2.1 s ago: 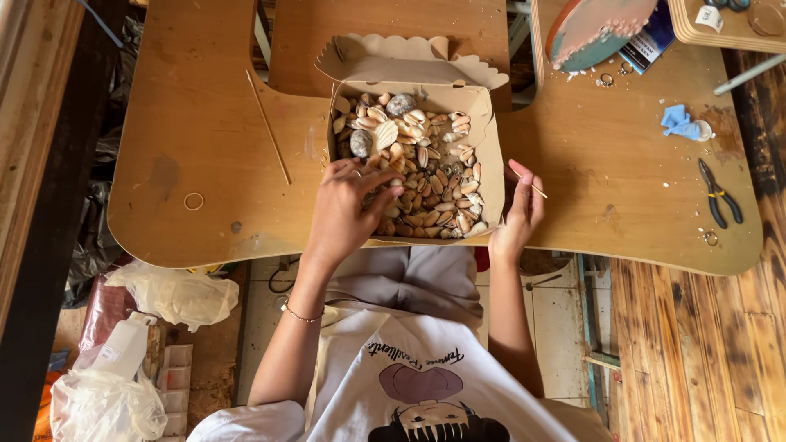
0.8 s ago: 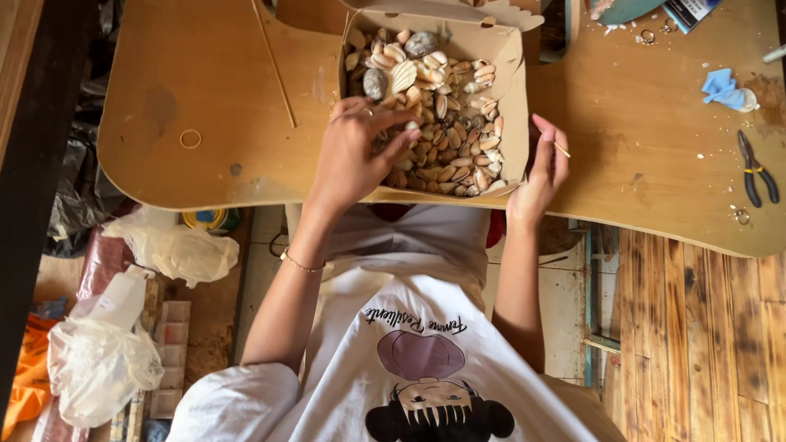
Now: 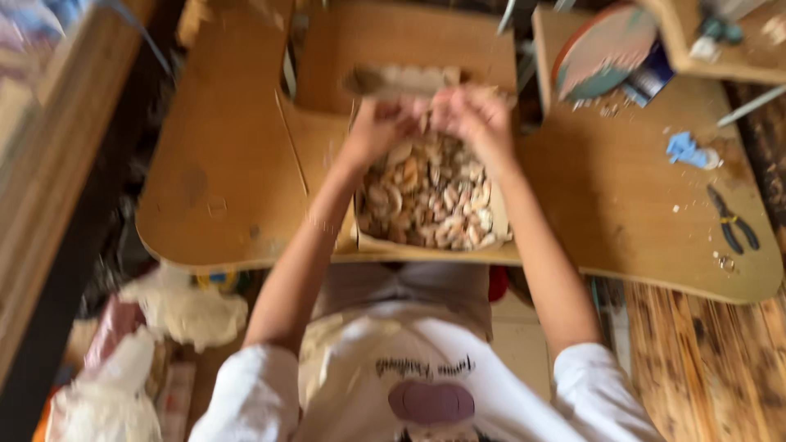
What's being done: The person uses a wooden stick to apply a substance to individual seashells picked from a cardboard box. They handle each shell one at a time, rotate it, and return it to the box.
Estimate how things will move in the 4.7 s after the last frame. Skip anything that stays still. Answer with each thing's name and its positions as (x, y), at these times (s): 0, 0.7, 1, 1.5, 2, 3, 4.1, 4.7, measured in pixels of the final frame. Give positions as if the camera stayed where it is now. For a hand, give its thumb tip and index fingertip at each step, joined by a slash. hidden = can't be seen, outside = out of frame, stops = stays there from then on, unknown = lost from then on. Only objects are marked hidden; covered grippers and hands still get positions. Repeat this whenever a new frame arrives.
short wooden stick: (523, 143) (452, 94) (437, 101) hidden hidden (432, 104) (447, 128) (442, 123)
small white seashell: (424, 119) (405, 123) (407, 125) (405, 123) (400, 125) (396, 109) (408, 115) (409, 125)
left hand: (420, 108)/(406, 126) (405, 113)/(411, 107) (404, 115)/(410, 111) (405, 117)/(412, 102) (411, 134)/(412, 114) (406, 121)/(401, 100) (420, 127)/(417, 109) (418, 134)/(420, 124)
right hand: (451, 98)/(440, 99) (432, 98)/(422, 106) (422, 104)/(414, 113) (424, 105)/(414, 113) (411, 116)/(413, 132) (425, 104)/(424, 103) (441, 118)/(436, 126) (433, 124)/(432, 132)

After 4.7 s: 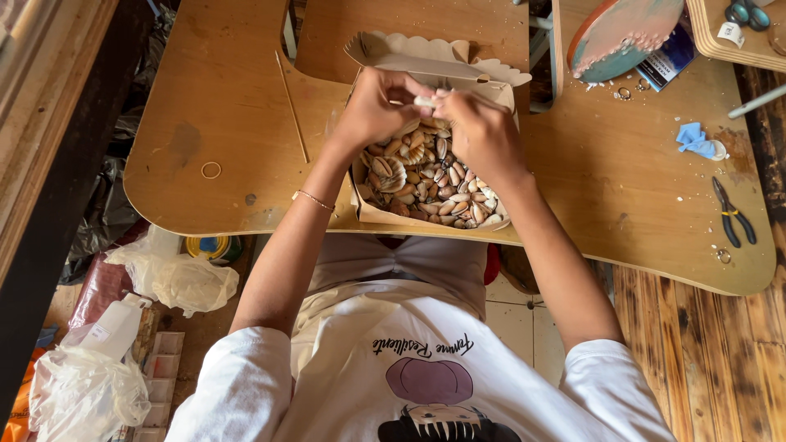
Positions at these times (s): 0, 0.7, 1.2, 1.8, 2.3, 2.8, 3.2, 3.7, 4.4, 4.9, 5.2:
short wooden stick: (461, 101) (455, 93) (463, 100) (443, 100) (501, 83) (502, 120) (500, 121) (496, 119) (473, 162) (459, 174) (467, 176)
small beige seashell: hidden hidden hidden hidden hidden hidden hidden (451, 157) (424, 146) stops
left hand: (434, 113)/(437, 102) (432, 92)/(434, 85) (433, 99)/(434, 80) (432, 103)/(436, 84) (432, 106)/(433, 93) (425, 124)/(438, 125) (451, 208)/(468, 204) (453, 174)/(462, 154) (443, 161)/(430, 132) (441, 165)/(425, 143) (440, 164)/(424, 141)
right hand: (450, 102)/(449, 111) (469, 100)/(462, 105) (462, 95)/(464, 106) (456, 103)/(453, 110) (492, 77)/(501, 78) (482, 122)/(489, 126) (482, 121)/(485, 119) (497, 113)/(499, 116) (462, 156)/(463, 160) (460, 164)/(456, 177) (464, 166)/(461, 179)

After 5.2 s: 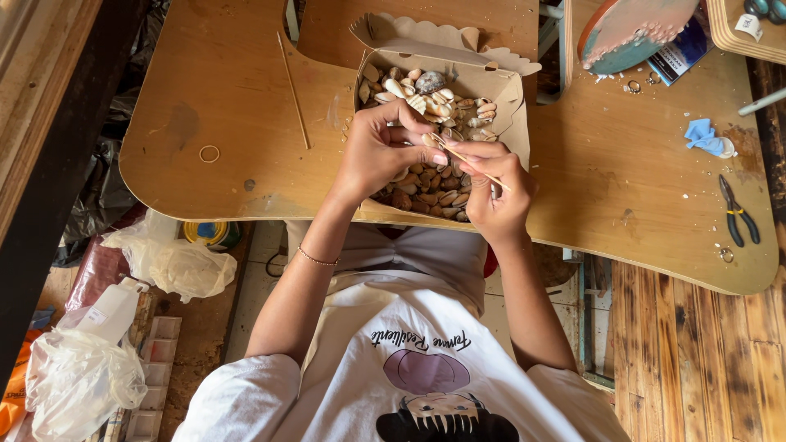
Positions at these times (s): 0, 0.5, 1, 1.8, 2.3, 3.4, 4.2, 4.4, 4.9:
short wooden stick: (474, 166) (463, 161) (479, 164) (484, 152) (489, 142) (475, 150) (475, 122) (469, 132) (469, 134)
left hand: (445, 153)/(430, 129) (445, 150)/(429, 127) (446, 146)/(428, 125) (449, 147)/(436, 124) (454, 155)/(459, 124) (437, 126)/(446, 118) (441, 127)/(444, 147) (442, 127)/(451, 142) (443, 134)/(441, 164)
right hand: (471, 156)/(468, 169) (463, 159)/(462, 168) (469, 154)/(471, 158) (478, 143)/(476, 150) (481, 134)/(483, 137) (461, 141)/(460, 150) (463, 122)/(465, 125) (452, 132)/(451, 137) (468, 127)/(466, 132)

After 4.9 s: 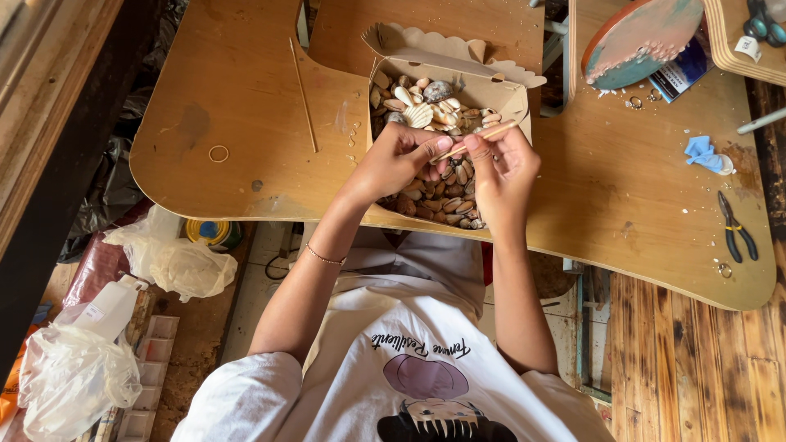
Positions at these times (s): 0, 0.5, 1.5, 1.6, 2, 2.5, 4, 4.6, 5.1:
short wooden stick: (476, 141) (484, 151) (478, 152) (481, 149) (479, 148) (484, 156) (457, 162) (458, 185) (484, 170)
small beige seashell: (435, 160) (436, 155) (436, 156) (435, 159) (437, 161) (438, 151) (442, 146) stops
left hand: (451, 140)/(448, 170) (451, 133)/(450, 165) (453, 134)/(452, 165) (451, 139)/(448, 170) (452, 141)/(441, 177) (447, 135)/(458, 132) (446, 128)/(455, 125) stops
right hand: (476, 134)/(474, 139) (474, 140)/(472, 146) (465, 145)/(469, 151) (470, 141)/(470, 151) (472, 138)/(470, 150) (475, 146)/(471, 154) (453, 161)/(454, 164) (443, 169)/(449, 171) (476, 161)/(475, 172)

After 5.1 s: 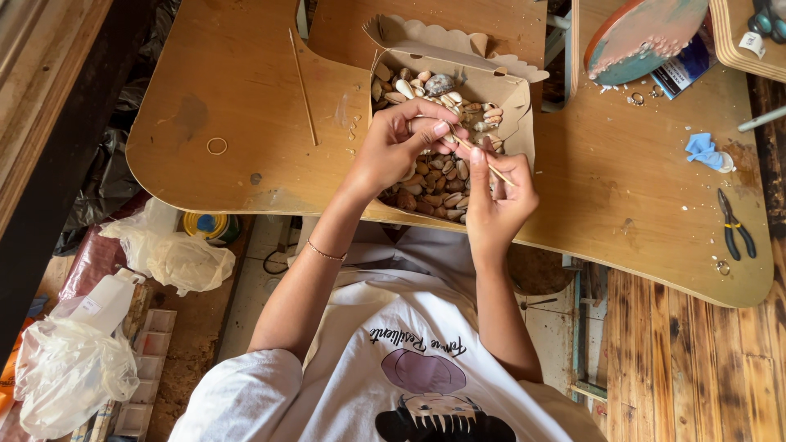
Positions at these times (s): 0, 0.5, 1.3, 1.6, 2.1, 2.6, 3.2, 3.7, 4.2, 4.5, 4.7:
short wooden stick: (486, 165) (486, 164) (491, 160) (478, 151) (490, 156) (468, 164) (478, 163) (468, 162) (482, 170) (490, 165) (490, 165)
left hand: (451, 125)/(459, 116) (445, 121)/(459, 111) (454, 133)/(464, 119) (451, 130)/(462, 118) (452, 134)/(464, 125) (447, 122)/(458, 116) (450, 123)/(461, 114) (452, 130)/(464, 126) (452, 131)/(461, 120) (450, 142)/(455, 123) (452, 143)/(455, 123)
right hand: (478, 155)/(477, 166) (479, 154)/(477, 161) (489, 152)/(489, 158) (486, 153)/(482, 154) (487, 145)/(485, 151) (459, 153)/(448, 155) (473, 153)/(472, 161) (469, 159)/(461, 162) (478, 164)/(475, 172) (481, 158)/(483, 164) (478, 156)/(481, 163)

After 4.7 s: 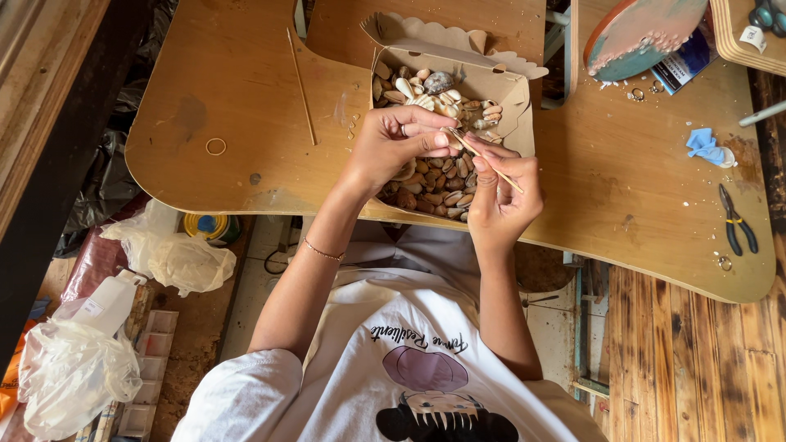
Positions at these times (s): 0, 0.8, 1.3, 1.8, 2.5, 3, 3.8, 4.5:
short wooden stick: (489, 163) (486, 169) (487, 171) (490, 166) (491, 161) (493, 152) (470, 158) (481, 168)
small beige seashell: (452, 139) (455, 146) (452, 136) (450, 144) (447, 152) stops

